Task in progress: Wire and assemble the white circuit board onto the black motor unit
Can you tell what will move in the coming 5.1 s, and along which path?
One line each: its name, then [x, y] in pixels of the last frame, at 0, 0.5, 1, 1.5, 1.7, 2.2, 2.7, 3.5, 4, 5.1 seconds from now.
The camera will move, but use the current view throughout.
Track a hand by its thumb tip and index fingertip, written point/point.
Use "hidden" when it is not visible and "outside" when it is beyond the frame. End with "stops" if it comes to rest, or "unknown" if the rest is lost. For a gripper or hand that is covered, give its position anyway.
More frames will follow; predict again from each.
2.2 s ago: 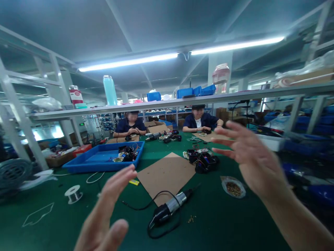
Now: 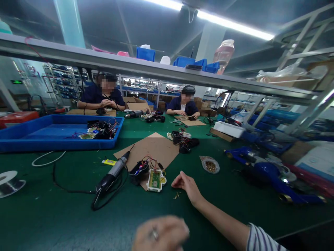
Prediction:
black motor unit with wires: [139, 172] [139, 172] [139, 172] [139, 172] [141, 173] [145, 172] [152, 181] [157, 184] [157, 182] [158, 191]
white housing with circuit board: [156, 180] [156, 180] [156, 180] [156, 180] [156, 180] [157, 183] [188, 188] [179, 191] [183, 194] [184, 190]
bunch of small brass screws: [177, 195] outside hidden hidden hidden hidden hidden hidden hidden hidden
right hand: [182, 170]/[176, 183] [168, 235]/outside [192, 230]/[183, 228] [229, 152]/[214, 149] [222, 149]/[212, 145] [158, 172]/[155, 164] [174, 168]/[170, 157] [168, 168]/[168, 170] [177, 172]/[178, 177] [173, 176]/[172, 177]

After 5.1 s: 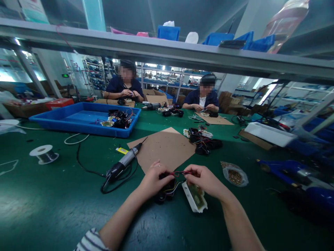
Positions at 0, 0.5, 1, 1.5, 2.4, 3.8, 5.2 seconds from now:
black motor unit with wires: [165, 188] [166, 187] [167, 182] [168, 174] [167, 176] [166, 174] [164, 176]
white housing with circuit board: [195, 196] [187, 198] [190, 195] [186, 187] [193, 173] [181, 194] [181, 194]
left hand: [173, 177]/[173, 178] [172, 177]/[174, 178] [159, 178]/[166, 178] [172, 178]/[171, 178] [161, 174]/[167, 176] [167, 174]/[169, 174] [165, 190]/[167, 174]
right hand: [184, 178]/[183, 178] [178, 186]/[179, 188] [188, 167]/[192, 167] [179, 185]/[189, 182] [196, 177]/[192, 171] [171, 168]/[167, 165] [169, 174]/[165, 176]

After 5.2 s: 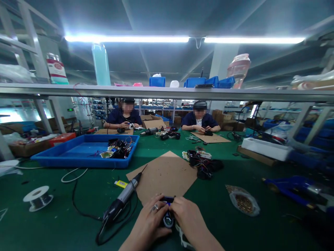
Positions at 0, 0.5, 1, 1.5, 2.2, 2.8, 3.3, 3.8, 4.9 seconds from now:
white housing with circuit board: [184, 236] [184, 236] [184, 236] [184, 236] [193, 225] [190, 208] [192, 210] [197, 210] [197, 210]
left hand: [171, 231]/[171, 208] [170, 220]/[173, 206] [172, 215]/[174, 203] [171, 214]/[174, 201] [170, 217]/[173, 205] [171, 219]/[173, 205] [174, 220]/[173, 205] [173, 225]/[173, 207] [176, 225]/[171, 202]
right hand: [173, 208]/[169, 211] [174, 208]/[170, 210] [174, 204]/[169, 205] [175, 202]/[170, 204] [190, 203]/[188, 205] [183, 192]/[177, 192] [189, 195]/[187, 203] [167, 192]/[164, 195] [179, 205]/[176, 206]

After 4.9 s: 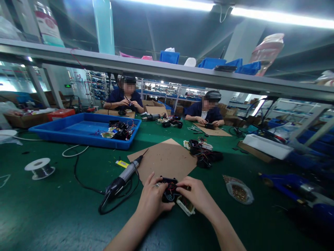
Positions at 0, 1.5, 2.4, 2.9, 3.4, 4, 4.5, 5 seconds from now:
left hand: [173, 204]/[170, 184] [166, 202]/[159, 175] [166, 205]/[164, 186] [160, 188]/[162, 186] [159, 185]/[165, 187] [162, 205]/[165, 192] [160, 204]/[164, 191] [164, 195]/[167, 188]
right hand: [177, 188]/[174, 188] [169, 185]/[167, 187] [166, 187]/[164, 187] [165, 184]/[165, 187] [165, 185]/[165, 185] [168, 190]/[164, 190] [168, 190]/[162, 190] [166, 191]/[162, 193]

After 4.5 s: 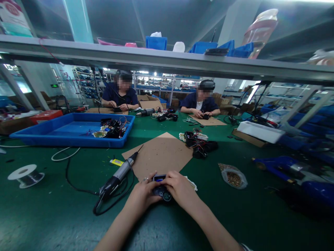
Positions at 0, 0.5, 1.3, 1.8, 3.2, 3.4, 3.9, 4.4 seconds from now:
black motor unit with wires: [162, 188] [164, 189] [165, 188] [167, 186] [169, 193] [170, 193] [172, 193] [172, 199]
white housing with circuit board: [191, 185] [191, 185] [191, 185] [186, 191] [181, 180] [180, 179] [177, 179] [179, 186]
left hand: [158, 198]/[161, 185] [161, 189]/[163, 182] [166, 199]/[167, 182] [166, 197]/[166, 182] [171, 211]/[171, 187] [175, 215]/[170, 178] [173, 185]/[175, 186] [173, 193]/[175, 196]
right hand: [165, 184]/[159, 184] [163, 185]/[159, 187] [167, 184]/[165, 185] [184, 197]/[183, 166] [183, 194]/[177, 171] [182, 188]/[175, 172] [179, 191]/[174, 169] [181, 200]/[180, 173]

